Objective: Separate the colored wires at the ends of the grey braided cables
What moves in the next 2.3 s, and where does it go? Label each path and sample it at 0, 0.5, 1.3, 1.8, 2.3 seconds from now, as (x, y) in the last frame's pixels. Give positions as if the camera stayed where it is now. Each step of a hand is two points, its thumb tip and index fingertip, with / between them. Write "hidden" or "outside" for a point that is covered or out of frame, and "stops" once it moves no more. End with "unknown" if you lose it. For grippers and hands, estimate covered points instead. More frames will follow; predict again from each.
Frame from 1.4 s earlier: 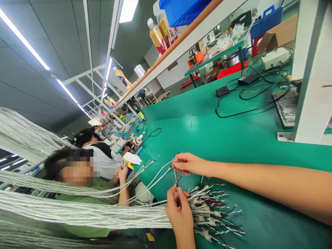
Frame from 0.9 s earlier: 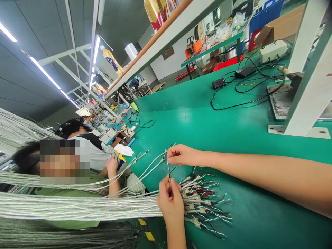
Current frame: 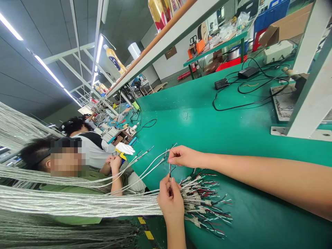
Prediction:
right hand: (166, 166)/(172, 164) (166, 163)/(171, 164) (165, 166)/(171, 168) (165, 174)/(164, 175) (166, 171)/(163, 180)

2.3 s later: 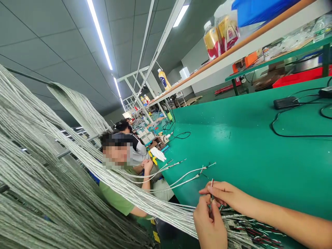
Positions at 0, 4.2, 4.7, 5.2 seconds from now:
grey braided cable with colored wire ends: (211, 200) (210, 190) (210, 190) (212, 196)
right hand: (207, 187)/(200, 196) (209, 187)/(212, 189) stops

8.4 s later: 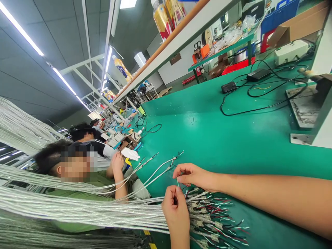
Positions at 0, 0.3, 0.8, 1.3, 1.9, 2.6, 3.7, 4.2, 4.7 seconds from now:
left hand: (178, 186)/(181, 193) (176, 186)/(180, 193) (175, 185)/(179, 190) (179, 185)/(181, 189) (173, 186)/(177, 192) (171, 188)/(175, 192) (169, 195)/(167, 191) (157, 212)/(148, 216) (144, 213)/(148, 202)
right hand: (176, 180)/(176, 179) (176, 182)/(177, 180) (175, 177)/(178, 178) (175, 178)/(179, 178) (178, 175)/(178, 181) (183, 198)/(183, 196) (174, 179)/(180, 181) (176, 175)/(180, 176) (176, 175)/(181, 178)

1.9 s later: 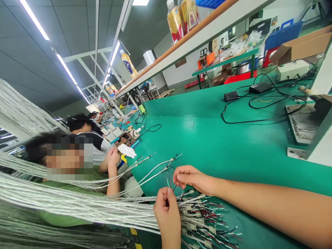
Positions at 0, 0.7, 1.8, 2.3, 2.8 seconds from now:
grey braided cable with colored wire ends: (171, 190) (168, 190) (176, 193) (179, 190) (178, 191)
left hand: (170, 187)/(173, 194) (168, 189)/(171, 194) (165, 196)/(164, 192) (152, 212)/(143, 215) (137, 212)/(142, 201)
right hand: (177, 177)/(176, 183) (179, 200)/(179, 198) (172, 181)/(177, 183) (174, 177)/(178, 178) (174, 177)/(179, 180)

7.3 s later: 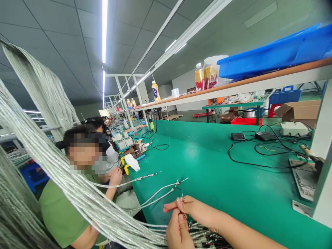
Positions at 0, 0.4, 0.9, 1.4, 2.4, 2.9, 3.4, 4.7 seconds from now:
grey braided cable with colored wire ends: (182, 211) (181, 211) (178, 221) (180, 215) (178, 218) (177, 218) (185, 218) (189, 225)
left hand: (179, 213)/(182, 207) (180, 213)/(186, 212) (179, 219)/(182, 223) (180, 217)/(184, 217) (178, 219)/(184, 222) (176, 220)/(181, 219) (184, 222)/(190, 227) (188, 227)/(195, 232)
right hand: (174, 198)/(165, 211) (174, 193)/(170, 212) (201, 156)/(190, 161) (180, 204)/(178, 199) (179, 206)/(177, 202) (180, 204)/(177, 200) (193, 213)/(180, 207) (200, 224)/(188, 222)

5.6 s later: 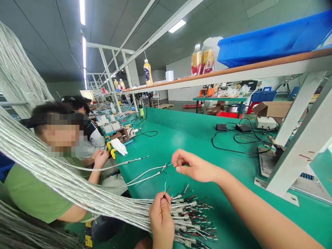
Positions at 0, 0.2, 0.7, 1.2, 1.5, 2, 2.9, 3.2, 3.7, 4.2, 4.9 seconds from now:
grey braided cable with colored wire ends: (164, 196) (161, 193) (169, 191) (168, 191) (170, 190) (168, 191) (161, 191) (161, 189) (164, 187) (166, 189) (163, 191)
left hand: (163, 195)/(170, 201) (161, 195)/(167, 196) (168, 194)/(171, 191) (170, 192)/(172, 198) (170, 192)/(172, 191) (167, 192)/(171, 194) (162, 192)/(169, 196) (163, 191)/(168, 193) (164, 190)/(166, 189) (167, 191)/(167, 191) (166, 193)/(167, 195)
right hand: (176, 167)/(175, 164) (167, 182)/(164, 178) (172, 184)/(164, 183) (178, 192)/(165, 185) (180, 188)/(171, 180) (179, 159)/(179, 156) (156, 191)/(148, 199) (156, 184)/(158, 192) (161, 175)/(158, 186) (163, 172)/(158, 182) (165, 189)/(165, 187)

